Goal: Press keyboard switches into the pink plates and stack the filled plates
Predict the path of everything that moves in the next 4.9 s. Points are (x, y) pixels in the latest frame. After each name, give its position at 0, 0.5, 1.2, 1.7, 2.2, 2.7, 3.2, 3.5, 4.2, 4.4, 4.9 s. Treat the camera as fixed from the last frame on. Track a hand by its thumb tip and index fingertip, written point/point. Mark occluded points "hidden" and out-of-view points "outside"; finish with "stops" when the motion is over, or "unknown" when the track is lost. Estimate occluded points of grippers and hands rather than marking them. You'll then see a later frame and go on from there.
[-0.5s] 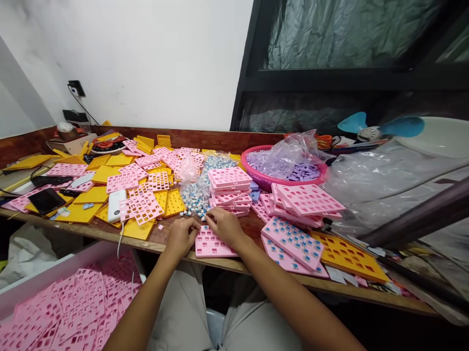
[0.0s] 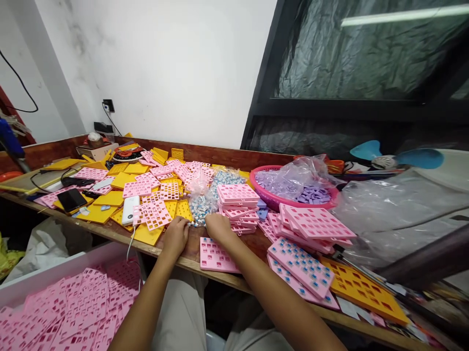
left hand: (188, 226)/(192, 224) (194, 232)/(195, 232) (206, 245)/(210, 244) (204, 244)/(208, 246) (196, 230)/(200, 229) (194, 227)/(196, 229) (197, 229)/(199, 227) (207, 239)/(207, 239) (210, 250)/(207, 248) (208, 249)/(210, 252) (204, 242)/(205, 243)
right hand: (209, 226)/(208, 223) (217, 238)/(214, 241) (218, 238)/(219, 241) (217, 240)/(217, 241) (219, 242)/(217, 245) (216, 235)/(217, 240) (216, 237)/(217, 241) (218, 236)/(218, 239) (218, 248)/(214, 244) (218, 245)/(212, 241) (215, 240)/(213, 239)

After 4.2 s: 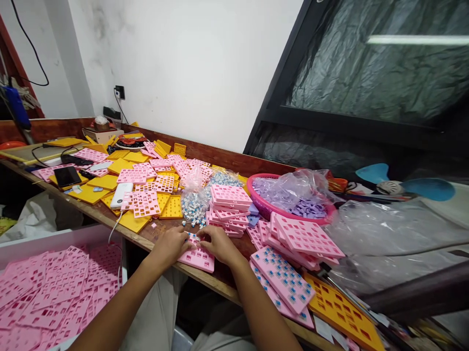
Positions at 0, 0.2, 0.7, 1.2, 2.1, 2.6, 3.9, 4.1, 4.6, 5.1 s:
left hand: (191, 244)/(188, 242) (188, 243)/(191, 245) (187, 235)/(187, 236) (183, 236)/(185, 238) (183, 221)/(187, 223) (178, 225)/(183, 218) (180, 237)/(182, 240) (182, 238)/(182, 241) (185, 228)/(182, 232) (195, 223)/(195, 226)
right hand: (200, 243)/(196, 238) (200, 240)/(194, 235) (198, 234)/(196, 233) (197, 236)/(195, 234) (197, 235)/(196, 236) (187, 245)/(194, 247) (205, 238)/(201, 234) (206, 238)/(204, 234) (207, 237)/(204, 237) (208, 230)/(203, 229)

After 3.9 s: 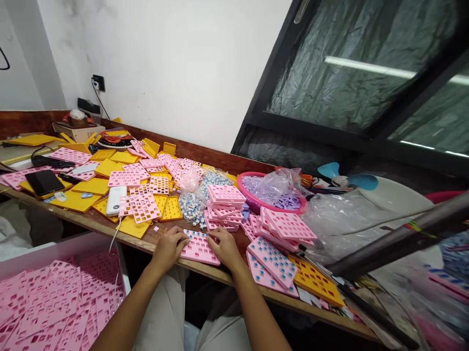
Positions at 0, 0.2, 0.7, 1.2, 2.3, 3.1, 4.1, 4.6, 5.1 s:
left hand: (188, 239)/(190, 242) (189, 240)/(189, 243) (192, 230)/(188, 234) (197, 224)/(197, 226) (196, 235)/(196, 238) (198, 236)/(199, 238) (200, 241)/(199, 241) (202, 227)/(203, 230) (198, 223)/(200, 224)
right hand: (209, 238)/(205, 234) (211, 237)/(207, 233) (212, 236)/(208, 236) (212, 230)/(206, 229) (217, 235)/(216, 230) (216, 237)/(214, 234) (216, 237)/(210, 236) (211, 253)/(210, 237) (215, 237)/(211, 232)

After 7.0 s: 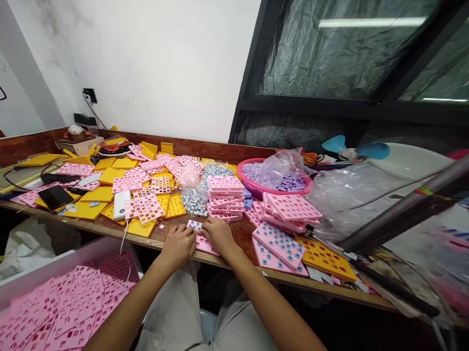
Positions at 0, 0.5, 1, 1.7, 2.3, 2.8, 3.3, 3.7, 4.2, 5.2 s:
left hand: (195, 241)/(198, 235) (201, 241)/(201, 236) (191, 210)/(196, 206) (191, 220)/(202, 218) (194, 218)/(198, 218) (193, 214)/(196, 212) (194, 234)/(199, 235) (197, 244)/(203, 246) (197, 240)/(206, 236) (195, 241)/(200, 243)
right hand: (201, 230)/(204, 230) (207, 229)/(206, 230) (209, 233)/(209, 236) (202, 218)/(202, 219) (199, 217)/(202, 214) (199, 218)/(204, 219) (215, 237)/(213, 233) (216, 238)/(212, 233) (217, 236)/(213, 233) (214, 238)/(211, 238)

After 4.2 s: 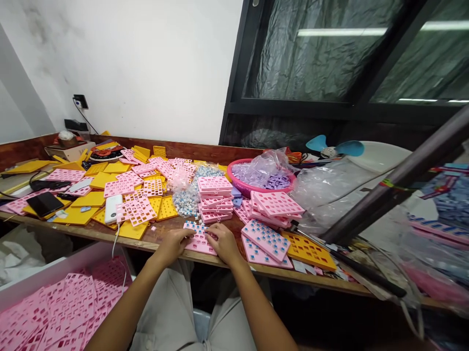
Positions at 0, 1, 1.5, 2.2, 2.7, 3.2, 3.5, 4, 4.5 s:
left hand: (188, 239)/(197, 235) (186, 240)/(191, 242) (184, 221)/(191, 221) (186, 224)/(188, 224) (185, 225)/(189, 224) (188, 245)/(194, 245) (189, 248)/(195, 247) (189, 254)/(196, 248) (188, 217)/(191, 215)
right hand: (208, 234)/(203, 232) (204, 236)/(202, 237) (199, 219)/(196, 219) (187, 214)/(187, 213) (208, 234)/(208, 231) (204, 238)/(200, 237) (204, 241)/(198, 239) (205, 245)/(200, 238) (205, 246)/(200, 236)

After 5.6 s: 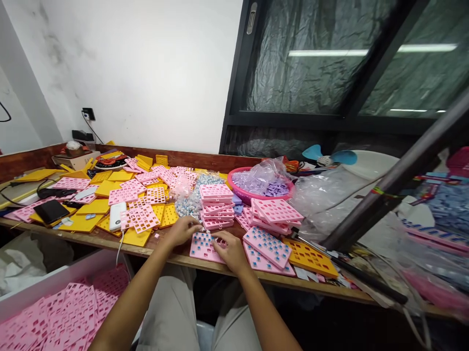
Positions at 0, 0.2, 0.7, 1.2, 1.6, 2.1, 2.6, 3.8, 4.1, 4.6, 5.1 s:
left hand: (200, 227)/(201, 228) (192, 224)/(192, 221) (196, 222)/(197, 221) (198, 226)/(200, 223) (196, 225)/(197, 222) (185, 232)/(187, 228) (184, 227)/(186, 225) (208, 254)/(211, 255) (206, 252)/(213, 253) (204, 254)/(209, 257) (182, 229)/(180, 231)
right hand: (213, 241)/(210, 237) (219, 246)/(215, 240) (218, 248)/(215, 245) (219, 245)/(216, 247) (217, 249)/(214, 249) (197, 224)/(197, 225) unknown

